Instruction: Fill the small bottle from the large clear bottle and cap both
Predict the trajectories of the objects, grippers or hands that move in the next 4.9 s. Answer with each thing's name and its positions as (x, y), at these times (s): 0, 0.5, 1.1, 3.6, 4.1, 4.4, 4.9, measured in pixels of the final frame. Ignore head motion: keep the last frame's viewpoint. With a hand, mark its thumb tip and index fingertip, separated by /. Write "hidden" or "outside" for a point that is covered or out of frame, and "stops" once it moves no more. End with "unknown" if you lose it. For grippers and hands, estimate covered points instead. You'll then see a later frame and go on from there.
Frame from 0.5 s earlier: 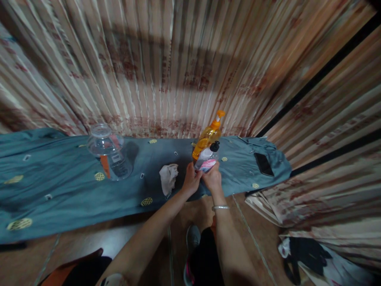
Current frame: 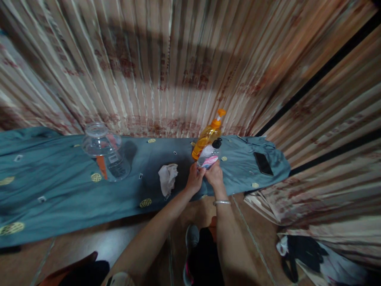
large clear bottle with orange label: (107, 153) (107, 153) (107, 153) hidden hidden hidden (89, 180)
white screw cap: hidden hidden hidden (26, 167) (39, 164) (43, 166) (82, 152)
right hand: (201, 167)/(212, 162) (201, 166)/(212, 160) (210, 178)/(210, 172) (76, 166)/(90, 149) (92, 166)/(88, 154) (83, 165)/(97, 157) (98, 168)/(109, 146)

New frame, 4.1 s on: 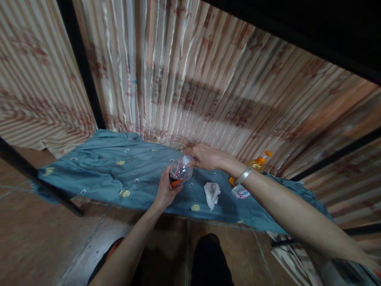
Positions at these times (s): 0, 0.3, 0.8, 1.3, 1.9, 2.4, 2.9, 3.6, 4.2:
white wiping cloth: (212, 194) (212, 194) (212, 194) (217, 188) (213, 178) (213, 195) (195, 167) (189, 185) (186, 183)
white screw cap: (186, 159) (185, 160) (180, 156) (181, 154) (178, 154) (179, 158) (179, 158) (179, 158) (168, 152)
right hand: (187, 166)/(184, 158) (182, 164)/(186, 161) (188, 168)/(191, 156) (197, 184)/(201, 173) (214, 181)/(212, 176) (216, 202)/(208, 194) (196, 177)/(192, 163) (190, 189)/(187, 174) (189, 193)/(186, 175)

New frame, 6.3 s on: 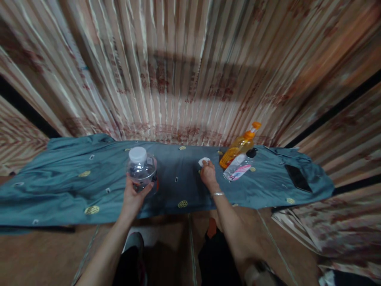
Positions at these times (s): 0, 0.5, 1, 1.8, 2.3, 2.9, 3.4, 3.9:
white wiping cloth: (204, 162) (206, 187) (186, 170) (185, 172) (205, 176) stops
large clear bottle with orange label: (143, 172) (146, 172) (150, 171) (155, 166) (157, 163) (156, 164) (158, 161) hidden
white screw cap: (138, 155) (140, 155) (146, 153) (152, 148) (155, 144) (154, 145) (156, 142) hidden
left hand: (152, 182)/(139, 177) (156, 181)/(145, 177) (159, 182)/(147, 175) unknown
right hand: (203, 170)/(201, 162) (214, 196)/(204, 188) (191, 178)/(185, 171) (191, 180)/(185, 174) (212, 185)/(204, 176) (213, 192)/(207, 185) (218, 205)/(213, 207) (251, 232)/(254, 248)

